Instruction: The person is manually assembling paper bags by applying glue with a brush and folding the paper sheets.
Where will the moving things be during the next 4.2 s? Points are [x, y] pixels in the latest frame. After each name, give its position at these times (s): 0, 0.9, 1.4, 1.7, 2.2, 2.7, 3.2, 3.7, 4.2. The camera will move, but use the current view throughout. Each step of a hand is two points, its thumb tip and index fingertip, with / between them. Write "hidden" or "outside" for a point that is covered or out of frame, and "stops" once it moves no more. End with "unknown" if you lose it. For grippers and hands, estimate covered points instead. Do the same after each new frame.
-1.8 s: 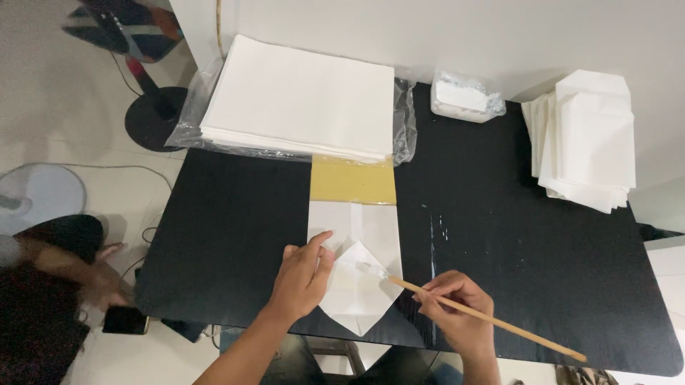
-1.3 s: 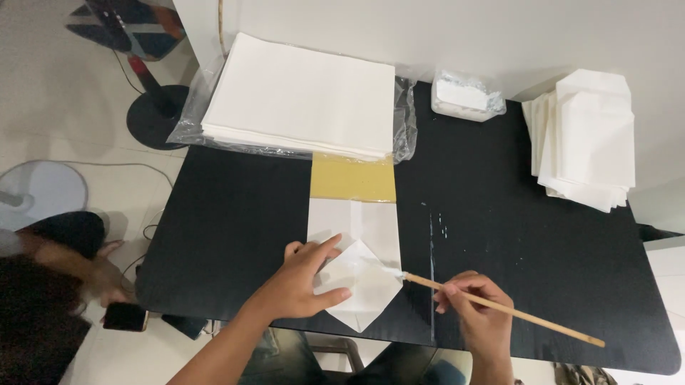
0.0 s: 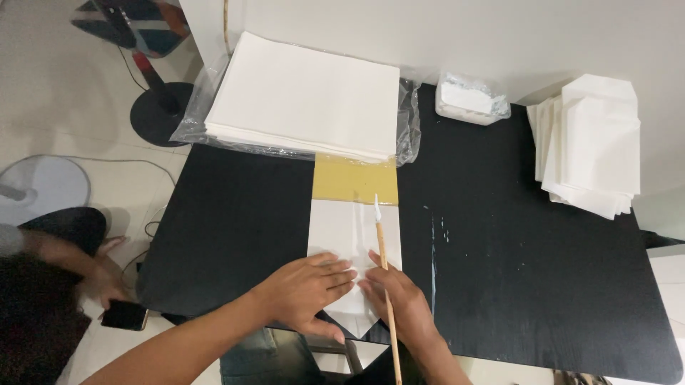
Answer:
wooden glue brush: [387, 296] [388, 294] [387, 293] [423, 306] [520, 333] [480, 320] [459, 312] [471, 322] [462, 316]
left hand: [341, 340]/[352, 283] [353, 333]/[360, 266] [349, 335]/[352, 287] [343, 334]/[345, 330] [347, 335]/[345, 330] [350, 331]/[336, 305] stops
right hand: [363, 289]/[367, 278] [358, 290]/[373, 273] [354, 296]/[370, 271] [398, 291]/[397, 280] [463, 311]/[449, 299] [414, 326]/[405, 315] [401, 319]/[390, 314] [411, 335]/[397, 332] [403, 321]/[393, 316]

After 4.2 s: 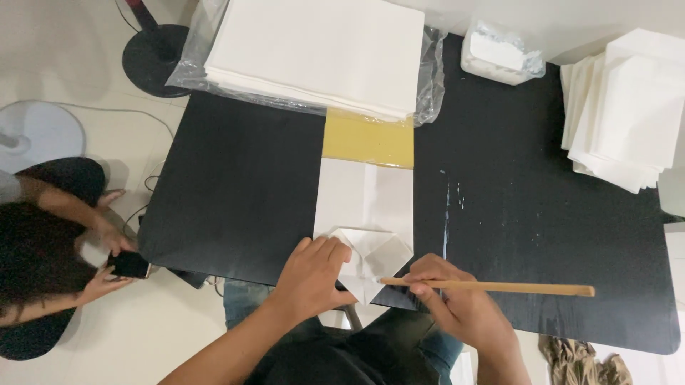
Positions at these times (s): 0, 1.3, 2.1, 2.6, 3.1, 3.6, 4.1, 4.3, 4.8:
wooden glue brush: [478, 286] [495, 269] [453, 259] [492, 262] [452, 257] [506, 265] [473, 264] [492, 267] [466, 261]
left hand: [354, 291]/[342, 264] [356, 299]/[347, 243] [356, 296]/[348, 234] [358, 295]/[349, 235] [357, 295]/[350, 235] [359, 299]/[354, 234] [362, 299]/[352, 235] [363, 299]/[354, 235] [367, 304]/[353, 234]
right hand: [416, 288]/[405, 282] [438, 265]/[426, 266] [408, 256]/[402, 272] [439, 261]/[434, 277] [402, 256]/[399, 274] [450, 258]/[441, 278] [421, 262]/[416, 282] [441, 265]/[433, 283] [418, 261]/[413, 281]

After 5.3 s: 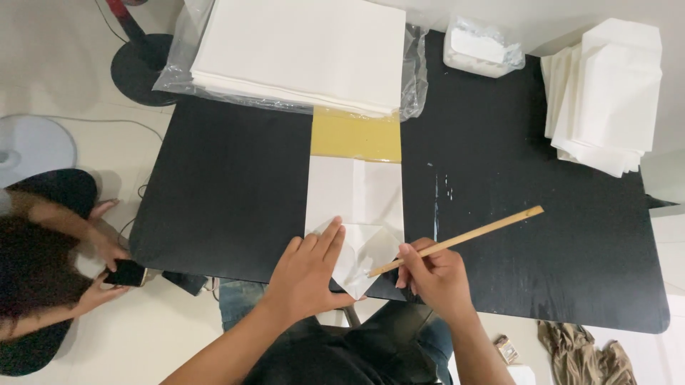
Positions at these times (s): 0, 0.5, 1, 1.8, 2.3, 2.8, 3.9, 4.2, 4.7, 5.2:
wooden glue brush: [447, 244] [454, 241] [458, 244] [465, 249] [458, 253] [446, 245] [452, 255] [468, 261] [445, 254] [464, 258]
right hand: [403, 246]/[399, 271] [409, 245]/[404, 265] [413, 248]/[405, 268] [422, 254]/[413, 269] [418, 260]/[410, 273] [406, 251]/[398, 266] [406, 255]/[398, 265] [416, 260]/[411, 272] [396, 254]/[393, 267] [412, 256]/[407, 268]

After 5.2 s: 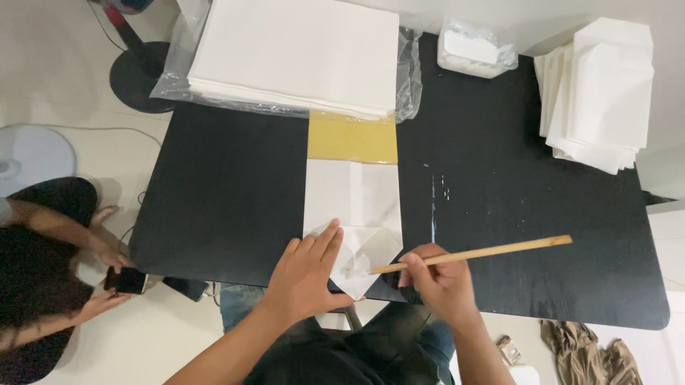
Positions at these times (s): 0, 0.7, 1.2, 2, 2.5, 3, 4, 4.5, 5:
wooden glue brush: [460, 257] [485, 258] [475, 253] [447, 261] [453, 264] [489, 267] [483, 271] [478, 262] [468, 256]
right hand: [408, 256]/[405, 268] [435, 255]/[428, 267] [423, 255]/[420, 272] [403, 269]/[394, 268] [401, 272]/[390, 270] [440, 272]/[432, 273] [434, 275]/[424, 270] [433, 271]/[425, 272] [425, 265]/[419, 271]

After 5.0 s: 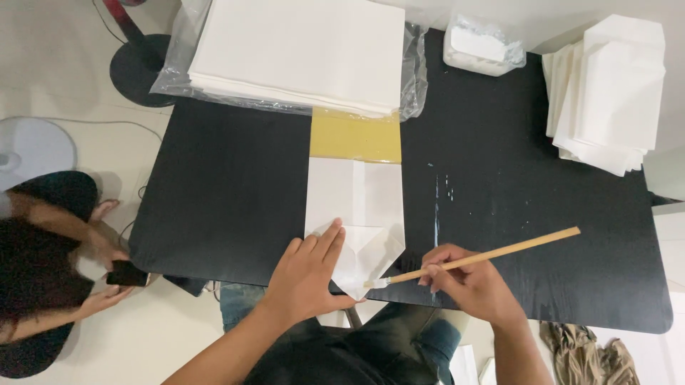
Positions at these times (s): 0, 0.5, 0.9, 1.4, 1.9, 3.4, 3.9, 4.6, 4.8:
wooden glue brush: [473, 259] [469, 256] [456, 253] [465, 257] [472, 258] [548, 92] [511, 66] [503, 64] [504, 65]
left hand: [362, 301]/[346, 231] [364, 302]/[345, 230] [361, 302]/[344, 230] [361, 302]/[346, 231] [358, 301]/[345, 232] [358, 289]/[352, 232] [353, 272]/[347, 230] [361, 248]/[354, 216] [362, 250]/[353, 227]
right hand: [429, 268]/[422, 273] [428, 266]/[421, 274] [417, 265]/[412, 271] [424, 267]/[419, 274] [429, 269]/[423, 276] [541, 77]/[529, 66] [510, 48]/[504, 53] [472, 73]/[498, 71] [473, 97]/[501, 85]

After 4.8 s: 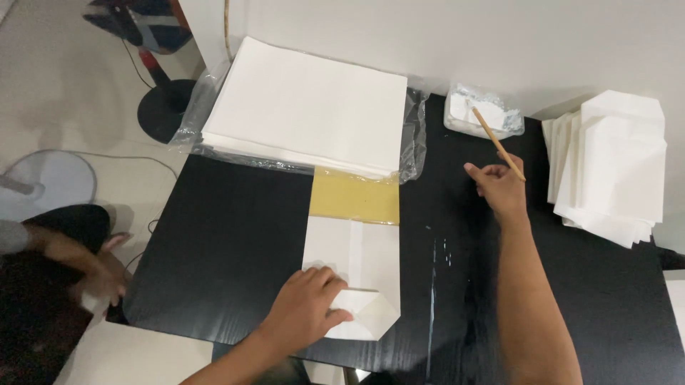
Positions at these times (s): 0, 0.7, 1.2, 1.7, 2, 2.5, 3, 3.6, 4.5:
white paper bag: [352, 277] [344, 282] [321, 301] [296, 338] [303, 335] [315, 326] [319, 362] [327, 368] [320, 368]
yellow template board: [355, 198] [355, 198] [345, 210] [336, 233] [335, 223] [353, 221] [330, 277] [344, 274] [338, 270]
left hand: [351, 317]/[344, 291] [337, 325]/[333, 331] outside/[302, 348] [271, 378]/[232, 368] outside [296, 380]/outside [312, 373]/[313, 379] [320, 377]/outside [315, 379]/outside
right hand: [468, 165]/[496, 155] [378, 328]/[380, 305] [330, 376]/[329, 353] [313, 383]/[309, 354] [340, 234]/[371, 198] [373, 229]/[396, 217] [320, 326]/[334, 289] [332, 215]/[361, 239] [333, 210]/[361, 232]

